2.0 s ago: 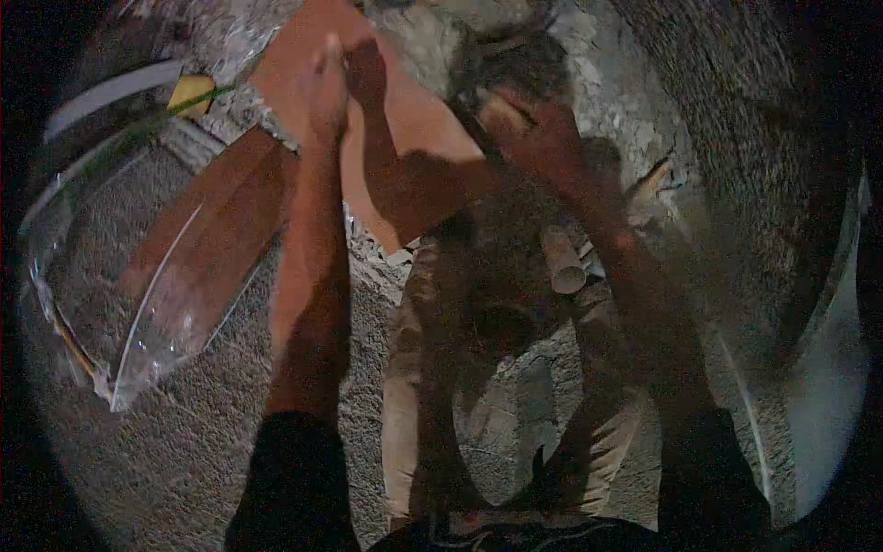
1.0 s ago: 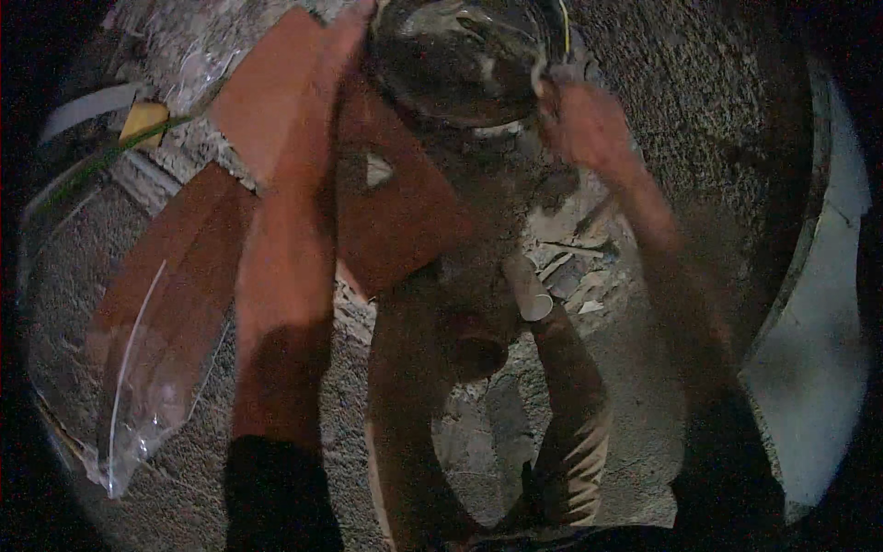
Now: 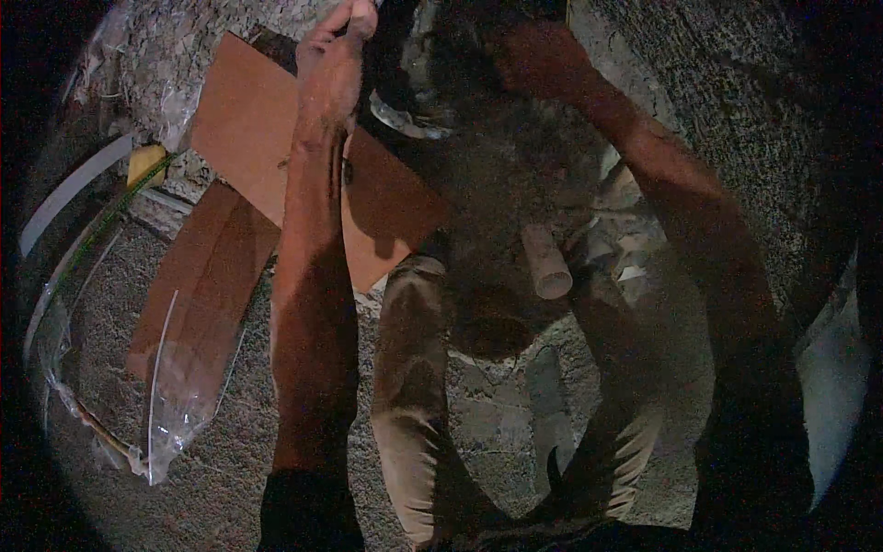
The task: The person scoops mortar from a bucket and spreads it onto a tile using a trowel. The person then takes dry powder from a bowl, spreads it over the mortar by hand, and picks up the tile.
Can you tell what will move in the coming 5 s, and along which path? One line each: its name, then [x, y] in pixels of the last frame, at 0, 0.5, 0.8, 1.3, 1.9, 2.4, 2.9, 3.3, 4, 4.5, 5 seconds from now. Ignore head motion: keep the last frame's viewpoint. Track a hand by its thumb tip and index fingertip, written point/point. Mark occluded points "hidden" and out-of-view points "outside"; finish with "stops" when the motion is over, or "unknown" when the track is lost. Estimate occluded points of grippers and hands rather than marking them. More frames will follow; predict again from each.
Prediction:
metal trowel with wooden handle: [446, 59] [449, 69] [451, 75] [394, 137] [385, 193] [375, 161] [381, 179] [392, 234] [414, 223] [486, 56] [460, 33]
black mortar bucket with yellow handle: [466, 48] [488, 56] [490, 51] [377, 44] [377, 44] [377, 44] [377, 44] [377, 44] [377, 44] [377, 44] [393, 43]
rectangular terracotta tile: [310, 163] [310, 163] [310, 163] [310, 163] [361, 149] [372, 137] [378, 131] [372, 148] [377, 138] [331, 151] [331, 151]
left hand: [350, 9]/[355, 9] [427, 4]/outside outside [240, 128]/[246, 122] [387, 266]/[401, 254] [392, 258]/[404, 241] [401, 246]/[410, 233] [395, 255]/[404, 244] [405, 247]/[416, 246] [346, 241]/[345, 236] outside
right hand: [499, 65]/[492, 42] [482, 70]/[490, 49] [460, 95]/[473, 78] [447, 200]/[449, 171] [419, 206]/[431, 192] [393, 175]/[417, 165] [417, 188]/[430, 179] [419, 251]/[421, 229] [426, 239]/[450, 215] [527, 111]/[560, 89] [428, 24]/[418, 11]

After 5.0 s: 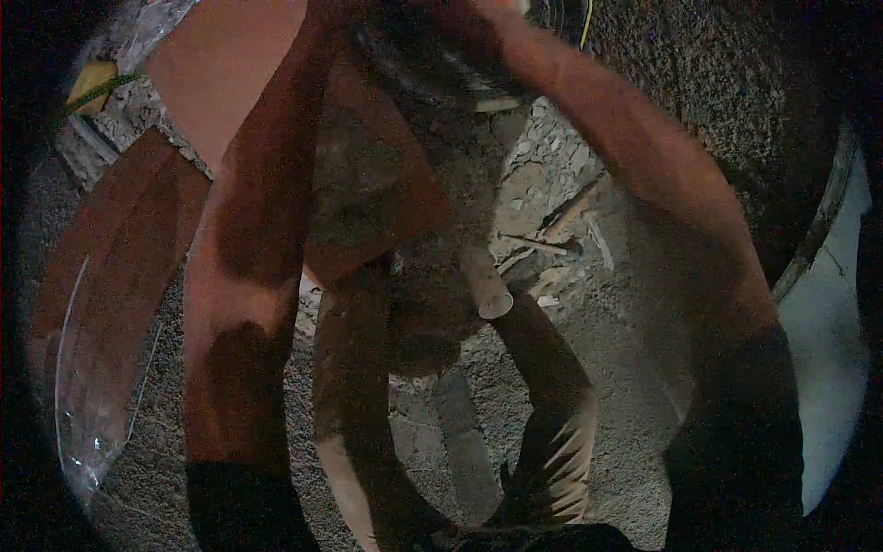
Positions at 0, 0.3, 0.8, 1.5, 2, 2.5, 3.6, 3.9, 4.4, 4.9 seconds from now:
metal trowel with wooden handle: [517, 55] [498, 40] [491, 58] [483, 79] [483, 87] [321, 138] [269, 77] [365, 173] [405, 196] [381, 199]
black mortar bucket with yellow handle: [469, 36] [498, 49] [546, 92] [544, 82] [475, 18] stops
rectangular terracotta tile: [297, 132] [297, 132] [297, 132] [297, 132] [297, 132] [337, 113] [329, 103] [349, 99] [319, 129] [339, 122]
left hand: outside outside outside/[539, 14] outside [246, 186]/[253, 178] [323, 265]/[339, 249] [328, 267]/[333, 264] [348, 258]/[348, 250] [325, 274]/[318, 267] [333, 259]/[338, 247]
right hand: [466, 30]/[462, 14] [544, 28]/[538, 11] [542, 86]/[540, 74] [489, 113]/[484, 93] [507, 128]/[506, 125] [366, 174]/[383, 149] [289, 97]/[308, 84] [387, 181]/[391, 154] [426, 233]/[432, 209] [392, 235]/[416, 224]

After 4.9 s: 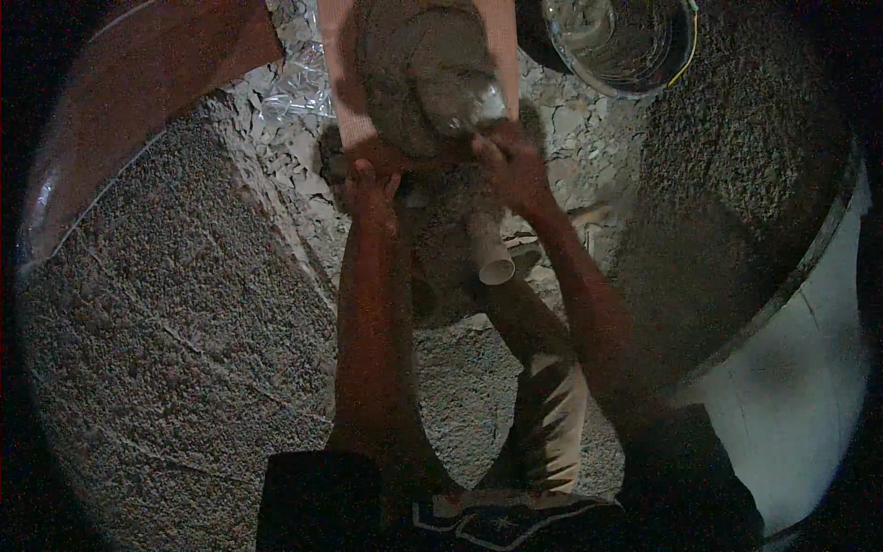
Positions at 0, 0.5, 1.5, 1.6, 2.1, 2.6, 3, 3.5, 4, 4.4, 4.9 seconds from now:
metal trowel with wooden handle: [466, 113] [448, 145] hidden hidden hidden hidden hidden [613, 51] outside outside outside
black mortar bucket with yellow handle: [615, 33] [615, 33] [621, 40] [612, 50] [634, 91] [617, 98] [610, 90] [608, 18] stops
rectangular terracotta tile: [419, 50] [405, 54] [395, 24] [395, 24] [395, 24] [395, 24] [395, 24] [395, 24] [395, 24] [409, 26] [407, 24]
left hand: [367, 161]/[367, 157] [349, 162]/[356, 156] outside outside [673, 60]/[654, 54] [655, 64]/[638, 56] [650, 51]/[636, 55] outside [316, 169]/[320, 166] [354, 169]/[370, 180] [347, 169]/[372, 176]
right hand: [467, 145]/[481, 151] [449, 188]/[456, 176] [626, 56]/[616, 61] [579, 73]/[576, 64] [615, 107]/[622, 94] [573, 93]/[581, 81] [551, 75]/[553, 65] [619, 78]/[589, 69] [417, 9]/outside outside/[468, 0] outside/[439, 7]

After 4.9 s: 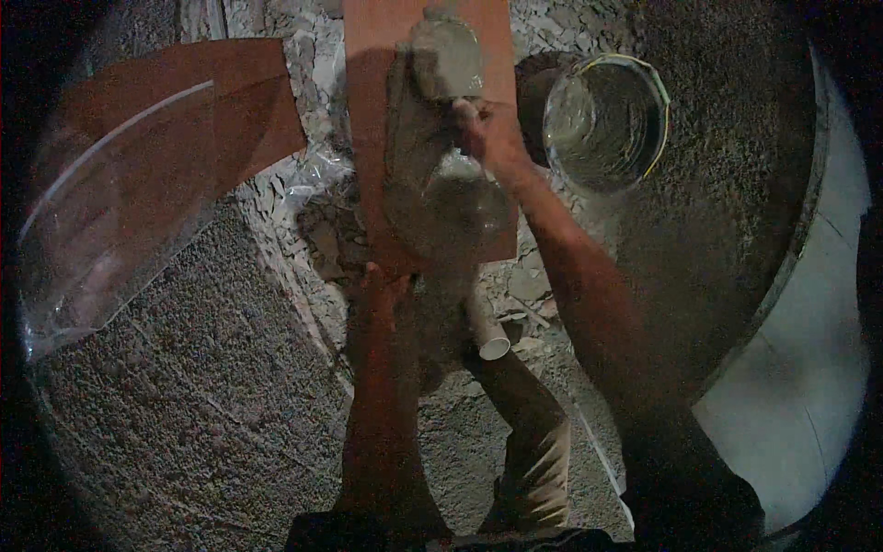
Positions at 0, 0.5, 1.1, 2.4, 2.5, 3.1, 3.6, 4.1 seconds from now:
metal trowel with wooden handle: [453, 77] [457, 69] [518, 114] [587, 149] [583, 154] [587, 161] [577, 170] [566, 180]
black mortar bucket with yellow handle: [604, 121] [604, 121] [604, 121] [626, 193] [622, 193] [651, 213] [665, 225] [665, 229]
left hand: [376, 259]/[395, 263] [378, 258]/[399, 264] [401, 202]/[395, 199] [677, 145]/[646, 105] [674, 139]/[642, 100] [681, 163]/[654, 153] [683, 170]/[661, 167] [681, 165]/[657, 160]
right hand: [459, 100]/[467, 123] [448, 103]/[461, 111] [535, 180]/[542, 171] [588, 175]/[590, 163] [586, 176]/[588, 164] [587, 187]/[590, 174] [591, 192]/[591, 180] [572, 191]/[562, 179]

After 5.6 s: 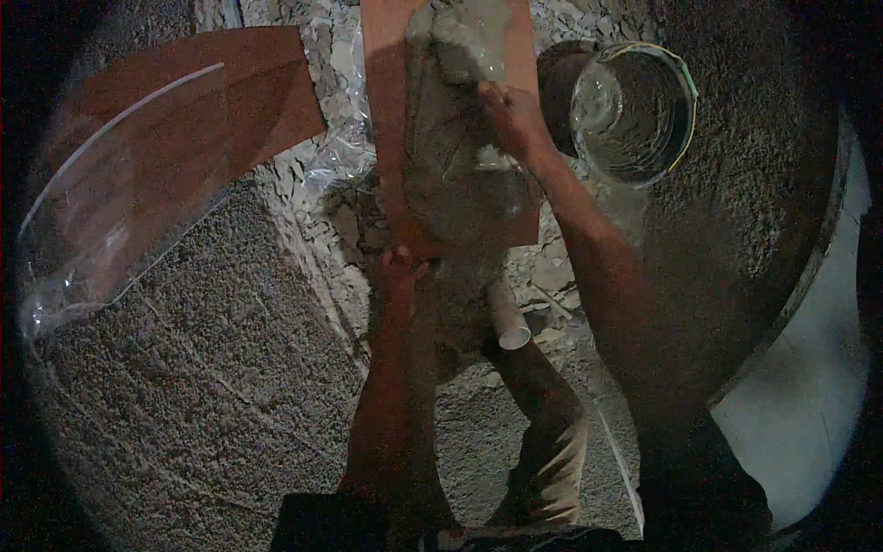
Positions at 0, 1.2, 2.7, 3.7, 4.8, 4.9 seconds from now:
metal trowel with wooden handle: [475, 61] [481, 13] [487, 50] [492, 176] [504, 230] [512, 221]
rectangular terracotta tile: [453, 108] [478, 98] [457, 112] [456, 124] [450, 141] [461, 134]
right hand: [486, 88]/[492, 97] [480, 38]/[499, 46] [510, 72]/[514, 84] [522, 191]/[528, 185] [509, 271]/[517, 265] [511, 265]/[519, 264]

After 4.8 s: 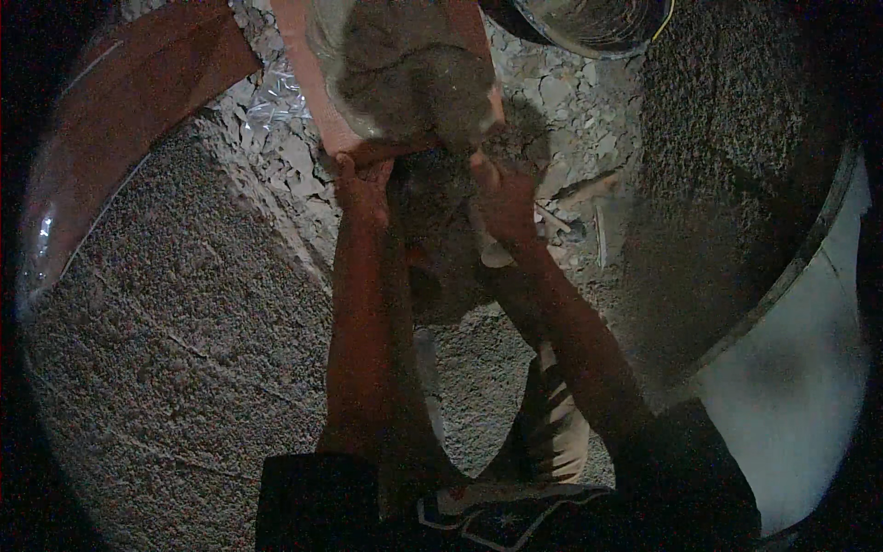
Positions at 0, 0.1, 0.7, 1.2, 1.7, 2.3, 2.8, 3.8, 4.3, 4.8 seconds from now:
metal trowel with wooden handle: [462, 121] [474, 114] [468, 157] [457, 152] [518, 199] [463, 59] [455, 85] [578, 60] [593, 17] [581, 34]
black mortar bucket with yellow handle: [586, 14] [586, 14] [586, 14] [586, 14] [586, 14] [586, 14] [586, 14] [586, 14] [648, 26] [680, 65]
rectangular terracotta tile: [393, 44] [399, 34] [376, 42] [384, 47] [391, 35] [389, 46] [366, 23] [371, 7] stops
left hand: [343, 152]/[358, 147] [374, 146]/[370, 142] [344, 155]/[347, 153] [350, 155]/[351, 150] [358, 154]/[363, 144] [348, 154]/[352, 156] [334, 164]/[343, 159] outside outside outside
right hand: [473, 166]/[487, 162] [478, 162]/[493, 164] [487, 238]/[496, 217] [427, 213]/[434, 194] [524, 256]/[532, 244] [507, 71]/[538, 78] [461, 146]/[474, 144] [591, 119]/[589, 114] [601, 41]/[607, 28] [592, 52]/[592, 33]

